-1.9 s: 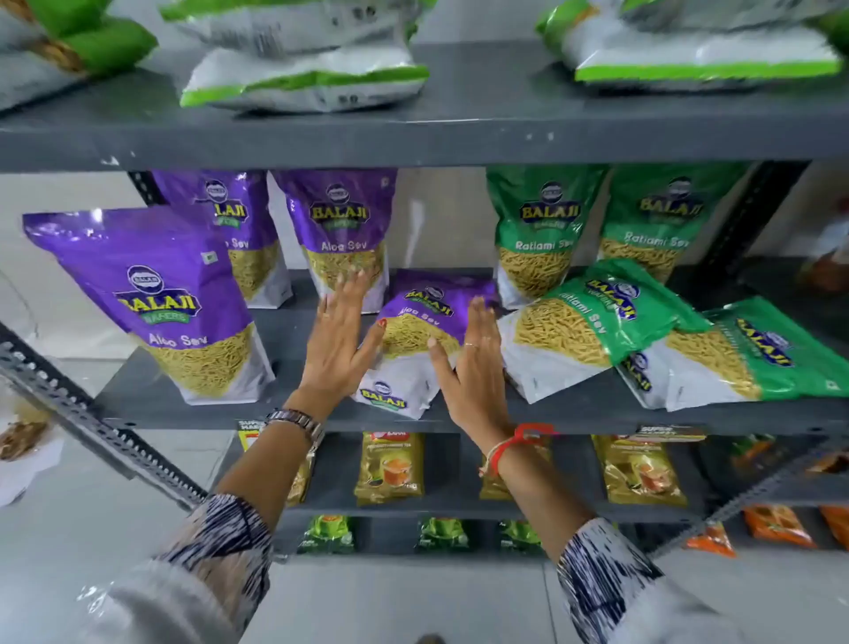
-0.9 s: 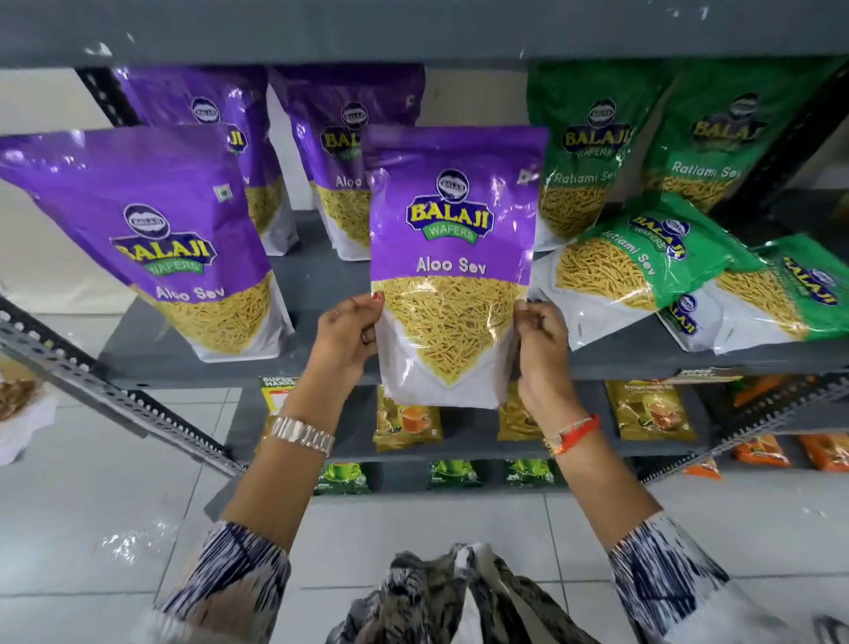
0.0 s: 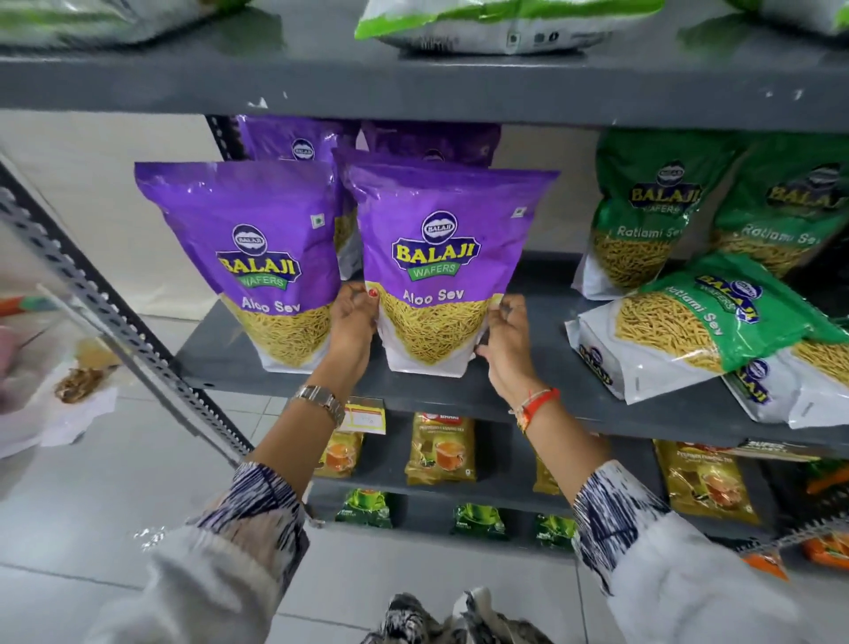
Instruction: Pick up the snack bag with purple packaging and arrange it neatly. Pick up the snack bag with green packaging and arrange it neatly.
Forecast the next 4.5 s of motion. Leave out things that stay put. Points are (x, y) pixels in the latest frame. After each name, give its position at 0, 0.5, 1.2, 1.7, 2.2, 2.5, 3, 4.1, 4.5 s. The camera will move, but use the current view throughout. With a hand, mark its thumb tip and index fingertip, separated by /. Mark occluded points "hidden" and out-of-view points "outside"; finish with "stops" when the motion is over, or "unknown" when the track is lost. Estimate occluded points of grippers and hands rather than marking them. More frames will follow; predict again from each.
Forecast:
purple Balaji Aloo Sev bag: (435, 266) (425, 280) stops
green Balaji Ratlami Sev bag: (683, 325) (683, 325) (678, 325) (684, 334) (785, 318) (760, 306) (666, 282) (697, 283) (697, 283)
green Balaji Ratlami Sev bag: (803, 378) (803, 378) (803, 378) (803, 378) (803, 378) (803, 378) (803, 378) (803, 374) (829, 387)
left hand: (373, 296)/(375, 290) (366, 329)/(364, 321) (625, 298)/(605, 311) (642, 307)/(644, 320) (689, 329)/(698, 334) (659, 327)/(677, 330) (601, 311)/(601, 305) (806, 333)/(774, 327) (809, 364)/(814, 373)
right hand: (490, 303)/(485, 302) (499, 319)/(498, 310) (698, 362)/(689, 369) (718, 376)/(724, 376) outside (837, 376)/(844, 358) (730, 320)/(728, 311) outside/(842, 415) outside

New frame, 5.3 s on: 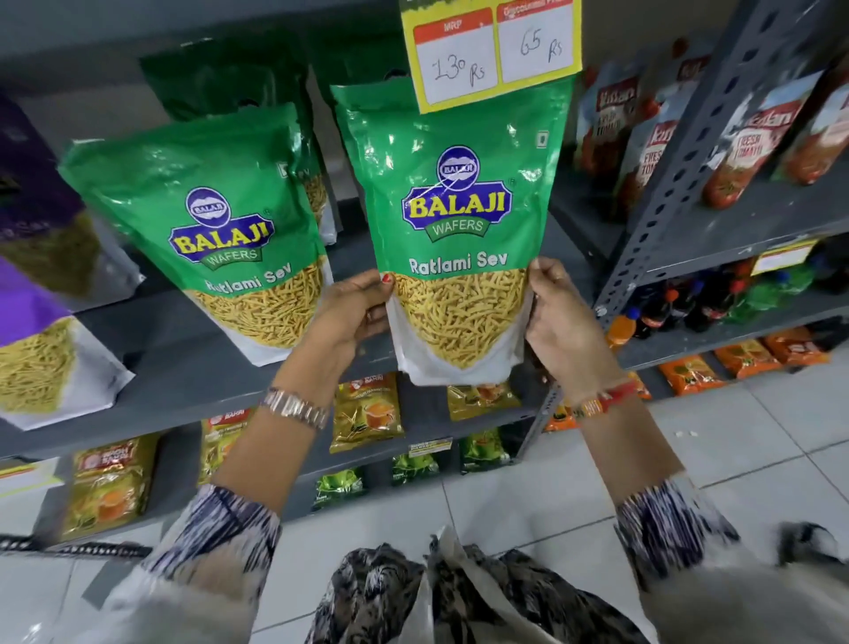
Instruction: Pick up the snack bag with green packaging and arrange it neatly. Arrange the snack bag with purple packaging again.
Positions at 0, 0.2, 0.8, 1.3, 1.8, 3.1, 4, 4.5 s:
purple Balaji Aloo Sev bag: (42, 345) (42, 345) (42, 345) (42, 345) (42, 345) (42, 345) outside outside
green Balaji Ratlami Sev bag: (458, 232) (453, 213) (434, 209) (424, 214) (431, 236) stops
left hand: (394, 288)/(402, 281) (391, 260)/(395, 248) (383, 252)/(393, 244) (371, 264)/(368, 264) (182, 323)/(175, 308) (190, 327)/(180, 317) outside outside
right hand: (526, 269)/(524, 271) (511, 239)/(505, 237) (496, 222)/(477, 227) (496, 233)/(478, 242) (340, 309)/(342, 297) (317, 315)/(334, 301) (45, 336)/(78, 326) (45, 344)/(76, 334)

